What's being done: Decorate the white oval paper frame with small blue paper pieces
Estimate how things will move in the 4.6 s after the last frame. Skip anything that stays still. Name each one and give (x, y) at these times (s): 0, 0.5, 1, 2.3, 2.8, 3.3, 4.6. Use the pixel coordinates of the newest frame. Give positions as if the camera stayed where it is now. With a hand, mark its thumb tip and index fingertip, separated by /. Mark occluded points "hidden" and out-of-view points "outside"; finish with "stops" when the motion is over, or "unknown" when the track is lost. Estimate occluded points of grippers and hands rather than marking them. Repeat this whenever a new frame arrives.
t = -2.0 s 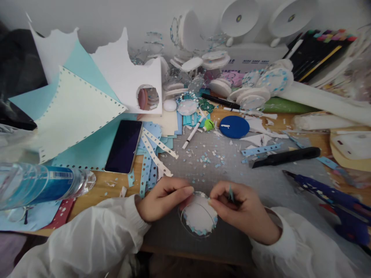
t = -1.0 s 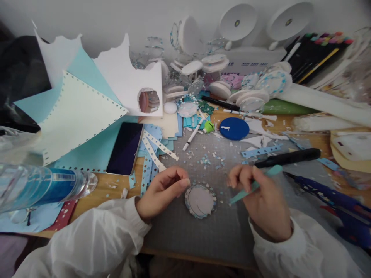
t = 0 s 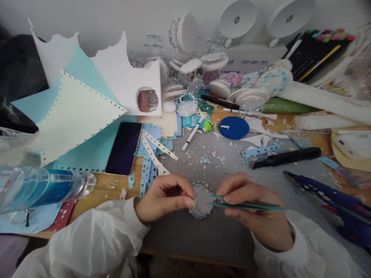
teal tweezers: (248, 205) (244, 213) (243, 209) (250, 185) (257, 203) (250, 197) (249, 210)
left hand: (195, 202)/(190, 201) (198, 206)/(191, 203) (195, 201)/(191, 202) (154, 245)/(156, 261) unknown
right hand: (223, 210)/(226, 202) (225, 215)/(227, 214) (225, 213)/(226, 211) (247, 186)/(242, 181) (257, 207)/(249, 194) (250, 200)/(245, 189) (241, 220)/(252, 212)

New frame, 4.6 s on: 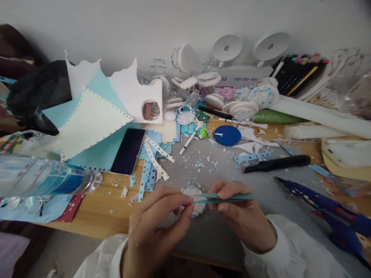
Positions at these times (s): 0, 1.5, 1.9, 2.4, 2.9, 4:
teal tweezers: (224, 198) (225, 204) (237, 185) (238, 169) (245, 165) (239, 170)
left hand: (185, 205)/(193, 204) (184, 205)/(191, 207) (158, 192)/(164, 190) (95, 207)/(99, 206) (90, 219)/(96, 219) (150, 164)/(158, 188)
right hand: (218, 207)/(226, 199) (212, 216)/(219, 206) (231, 190)/(231, 184) (237, 167)/(237, 165) (242, 163)/(242, 159) (222, 169)/(228, 170)

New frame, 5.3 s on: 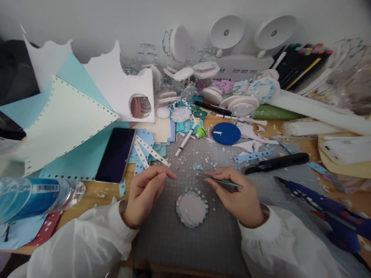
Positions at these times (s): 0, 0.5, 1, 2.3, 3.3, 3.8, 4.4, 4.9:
teal tweezers: (221, 181) (233, 179) (225, 188) (235, 187) (172, 231) (168, 234) (170, 230) (171, 226)
dark blue hot glue gun: (328, 205) (328, 205) (328, 205) (328, 205) (328, 205) (337, 199) (348, 193) (249, 169)
tiny pale paper piece: hidden hidden (193, 193) (195, 180) (180, 186) (184, 191) (184, 191) (184, 187)
left hand: (164, 173)/(174, 177) (172, 177)/(178, 178) (191, 198)/(192, 195) (188, 195)/(190, 201) (183, 205)/(179, 217) (185, 210)/(177, 225) (184, 208)/(176, 222) (184, 205)/(175, 219)
right hand: (209, 180)/(214, 182) (218, 178)/(230, 181) (216, 189)/(226, 188) (220, 188)/(232, 191) (258, 251)/(254, 261) unknown

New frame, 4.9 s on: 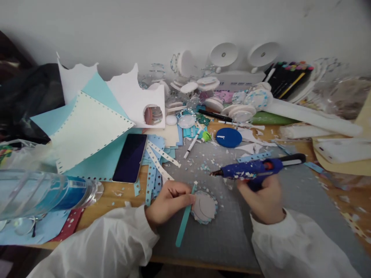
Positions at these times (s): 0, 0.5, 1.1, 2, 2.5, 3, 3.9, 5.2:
teal tweezers: (186, 216) (189, 217) (189, 217) (186, 213) (186, 213) (190, 211) (241, 166) (228, 176)
dark blue hot glue gun: (252, 169) (249, 183) (248, 182) hidden hidden (323, 201) stops
tiny pale paper piece: (195, 182) (199, 188) (200, 188) (194, 179) (194, 178) (192, 174) (214, 177) (208, 194)
left hand: (197, 197)/(189, 211) (202, 200)/(188, 216) (204, 201)/(189, 217) (196, 193)/(190, 208) (197, 191)/(192, 206) (195, 186)/(194, 201) (196, 185)/(195, 193) (200, 199)/(196, 207)
right hand: (239, 175)/(245, 169) (234, 183)/(239, 173) (234, 183)/(238, 175) unknown

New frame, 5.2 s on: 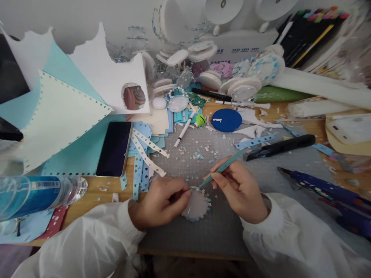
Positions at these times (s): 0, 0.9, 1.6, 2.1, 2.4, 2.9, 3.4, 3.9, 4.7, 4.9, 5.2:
teal tweezers: (221, 168) (216, 170) (245, 153) (229, 167) (227, 165) (224, 166) (222, 167) (224, 165) (224, 166) (226, 164) (227, 162)
left hand: (189, 194)/(185, 202) (190, 197)/(188, 203) (191, 197)/(188, 203) (188, 192)/(193, 189) (186, 190)/(193, 186) (186, 191)/(193, 186) (186, 188)/(193, 185) stops
right hand: (213, 173)/(212, 172) (209, 172)/(209, 174) (227, 156)/(231, 154) (212, 165)/(212, 165) (215, 162)/(214, 162) (211, 165)/(210, 164) (210, 166)/(208, 166) (211, 165)/(212, 163) (211, 165)/(211, 164) (213, 162)/(213, 162) (214, 161)/(216, 162)

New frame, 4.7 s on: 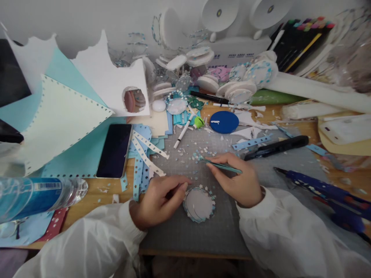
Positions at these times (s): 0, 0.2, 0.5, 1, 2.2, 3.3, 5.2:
teal tweezers: (222, 166) (224, 164) (225, 162) (227, 162) (224, 176) (227, 172) (173, 219)
dark blue hot glue gun: (325, 191) (325, 191) (325, 191) (325, 191) (325, 191) (325, 191) outside
tiny blue paper piece: hidden hidden hidden (198, 162) (190, 180) (192, 171) (181, 179)
left hand: (184, 187)/(191, 185) (184, 186)/(191, 184) (184, 186)/(191, 183) (184, 185)/(191, 181) (185, 181)/(187, 181) (188, 184)/(192, 186) (182, 193)/(181, 207)
right hand: (210, 166)/(210, 164) (211, 163)/(212, 163) (212, 162)/(214, 162) (212, 161)/(217, 163) (211, 179)/(218, 176) (212, 175)/(219, 175) (314, 193)/(346, 219)

